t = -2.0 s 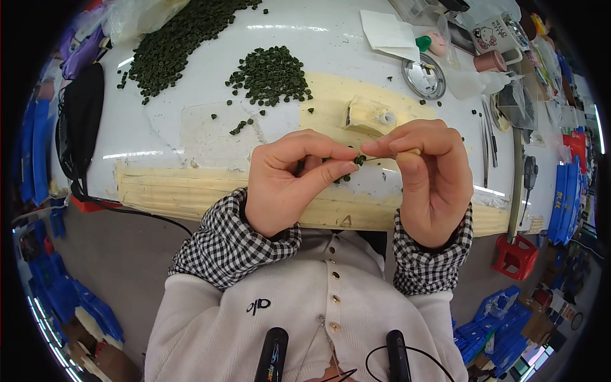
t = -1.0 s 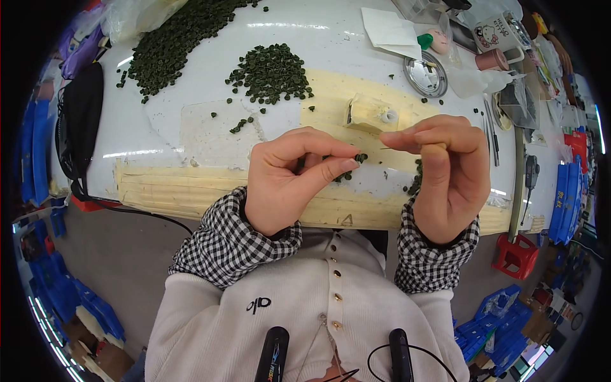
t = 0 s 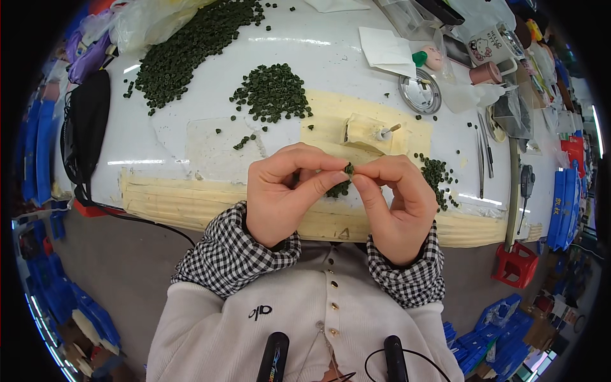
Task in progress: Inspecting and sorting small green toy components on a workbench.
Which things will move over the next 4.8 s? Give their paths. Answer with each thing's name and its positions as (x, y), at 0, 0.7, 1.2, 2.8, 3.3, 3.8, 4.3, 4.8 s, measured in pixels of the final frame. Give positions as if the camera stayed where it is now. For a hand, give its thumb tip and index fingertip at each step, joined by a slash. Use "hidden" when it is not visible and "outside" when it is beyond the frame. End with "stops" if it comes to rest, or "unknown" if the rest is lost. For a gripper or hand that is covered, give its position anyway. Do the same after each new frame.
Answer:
left hand: (337, 181)/(339, 165) (338, 185)/(342, 172) (337, 183)/(339, 167) (336, 180)/(340, 166) (335, 182)/(339, 166) (333, 182)/(338, 165) (271, 164)/(280, 127) (229, 142)/(258, 144)
right hand: (358, 179)/(364, 168) (359, 184)/(363, 173) (357, 181)/(364, 167) (359, 184)/(358, 166) (359, 185)/(358, 167) (399, 173)/(403, 154) (398, 193)/(401, 182) (412, 205)/(417, 198)

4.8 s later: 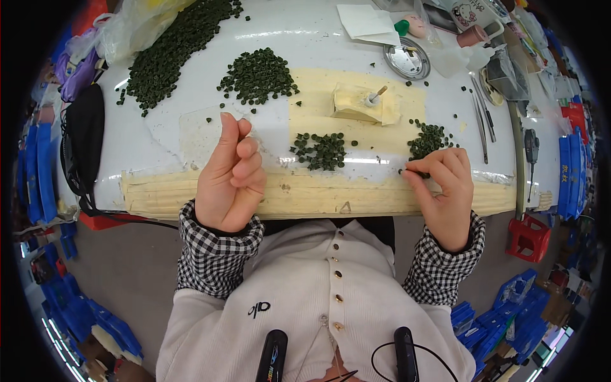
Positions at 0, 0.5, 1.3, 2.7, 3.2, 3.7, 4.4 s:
small green toy component: hidden (291, 135) (350, 151) (362, 151) (359, 150) (358, 144) (356, 145)
small green toy piece: (401, 172) (384, 162) (371, 150) (366, 151) hidden hidden hidden
left hand: (218, 126)/(246, 123) (272, 131)/(299, 119) (332, 147)/(349, 140) (349, 158)/(356, 146) (348, 159)/(353, 144) (345, 153)/(350, 134) (340, 156)/(350, 140)
right hand: (414, 174)/(418, 166) (393, 164)/(400, 160) (378, 161)/(369, 151) (369, 159)/(374, 147) (366, 167)/(366, 150) (366, 168)/(364, 144) (364, 168)/(360, 145)

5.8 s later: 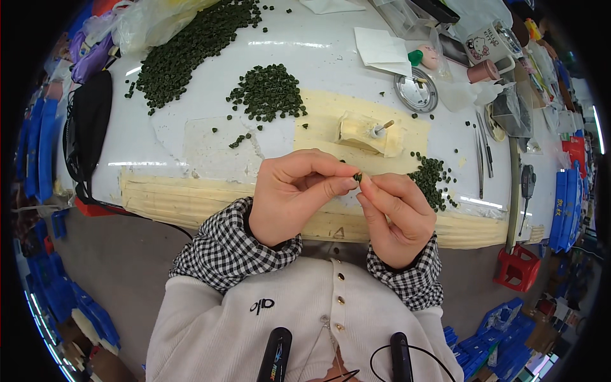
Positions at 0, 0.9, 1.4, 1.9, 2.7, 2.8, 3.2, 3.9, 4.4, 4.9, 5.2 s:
wooden-handled needle applicator: (386, 126) (419, 144) (387, 162) (410, 143) (389, 131) stops
small green toy component: (357, 177) (349, 164) (351, 164) (350, 165) (350, 163) (350, 164) (351, 169) stops
left hand: (346, 186)/(353, 171) (338, 174)/(344, 158) (337, 173)/(344, 159) (337, 173)/(344, 159) (336, 172)/(342, 156) (336, 172)/(342, 157) (339, 179)/(346, 165) stops
right hand: (364, 198)/(363, 177) (417, 143)/(423, 136) (391, 161)/(390, 151) (411, 140)/(411, 134) (371, 180)/(374, 163) (366, 187)/(366, 161) (363, 192)/(360, 166) (366, 195)/(363, 169) (367, 194)/(363, 169) (368, 194)/(364, 169) (372, 191)/(369, 166)

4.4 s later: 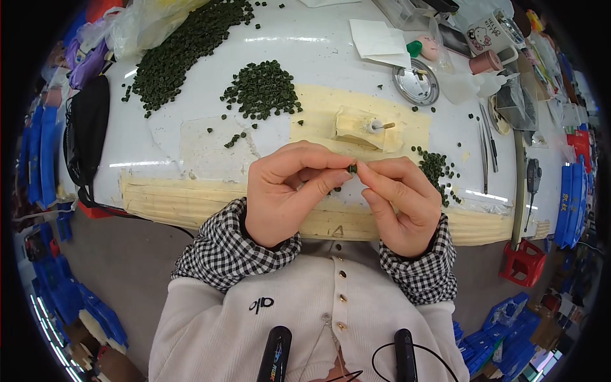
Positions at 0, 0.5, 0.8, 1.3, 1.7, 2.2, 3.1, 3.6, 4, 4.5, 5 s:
translucent glue bottle: (459, 88) (459, 88) (459, 88) (459, 88) (465, 85) (456, 164) (452, 155) (457, 153) stops
small green toy component: (351, 169) (353, 167) (351, 168) (321, 172) (258, 138) hidden hidden hidden hidden hidden hidden
left hand: (339, 181)/(346, 164) (340, 181)/(347, 161) (338, 180)/(344, 160) (310, 179)/(313, 165) (253, 149)/(250, 141) (283, 169)/(286, 158) unknown
right hand: (365, 192)/(360, 166) (367, 192)/(361, 166) (371, 188)/(367, 163) (481, 119)/(491, 101) (454, 93)/(462, 86) (453, 172)/(461, 146) (457, 167)/(457, 136) (463, 169)/(463, 138) (466, 167)/(464, 136) (465, 165)/(461, 133) (470, 164)/(463, 130)

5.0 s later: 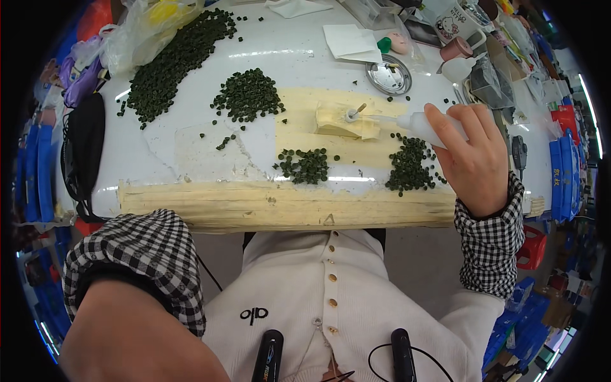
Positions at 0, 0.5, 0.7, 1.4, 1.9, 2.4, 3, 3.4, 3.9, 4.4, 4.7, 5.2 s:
translucent glue bottle: (432, 128) (434, 125) (432, 127) (430, 128) (458, 126) (448, 90) stops
handful of green toy components: (225, 142) (225, 142) (225, 142) (225, 142) (225, 142) (225, 142) hidden hidden hidden (212, 124) (215, 123) (258, 128)
left hand: outside (155, 364)/(168, 357) (121, 297)/(146, 290) (113, 270)/(137, 259) (119, 261)/(142, 246) (228, 160)/(221, 132) (224, 160)/(231, 141) (221, 160)/(227, 147) (214, 136)/(218, 127) (202, 113)/(214, 99) (204, 111)/(221, 98) (215, 113)/(230, 104)
right hand: (448, 141)/(434, 107) (448, 140)/(434, 104) (448, 142)/(435, 108) (448, 142)/(433, 106) (459, 135)/(459, 108) (449, 92)/(452, 80) (480, 179)/(482, 161) (428, 191)/(428, 176) (433, 196)/(431, 184) (423, 194)/(420, 183) (421, 192)/(421, 181) (396, 188)/(397, 179)

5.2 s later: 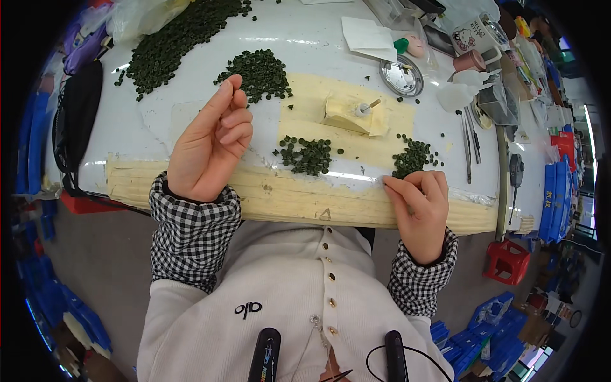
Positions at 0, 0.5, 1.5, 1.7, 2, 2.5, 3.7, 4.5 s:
handful of green toy components: (263, 110) (323, 126) (301, 146) (300, 146) (301, 147) (304, 151) hidden hidden
small green toy piece: hidden (385, 174) (373, 150) (370, 153) (371, 154) (356, 159) (348, 144) (345, 146)
left hand: (219, 89)/(236, 82) (304, 125)/(327, 114) (336, 156)/(348, 145) (335, 154)/(345, 145) (339, 149)/(349, 147) (342, 157)/(348, 155) (329, 157)/(338, 137) unknown
right hand: (396, 189)/(398, 180) (386, 183)/(392, 176) (374, 160)/(368, 140) (373, 162)/(366, 144) (371, 167)/(370, 145) (357, 169)/(359, 150) (355, 169)/(354, 139) (352, 171)/(348, 144)

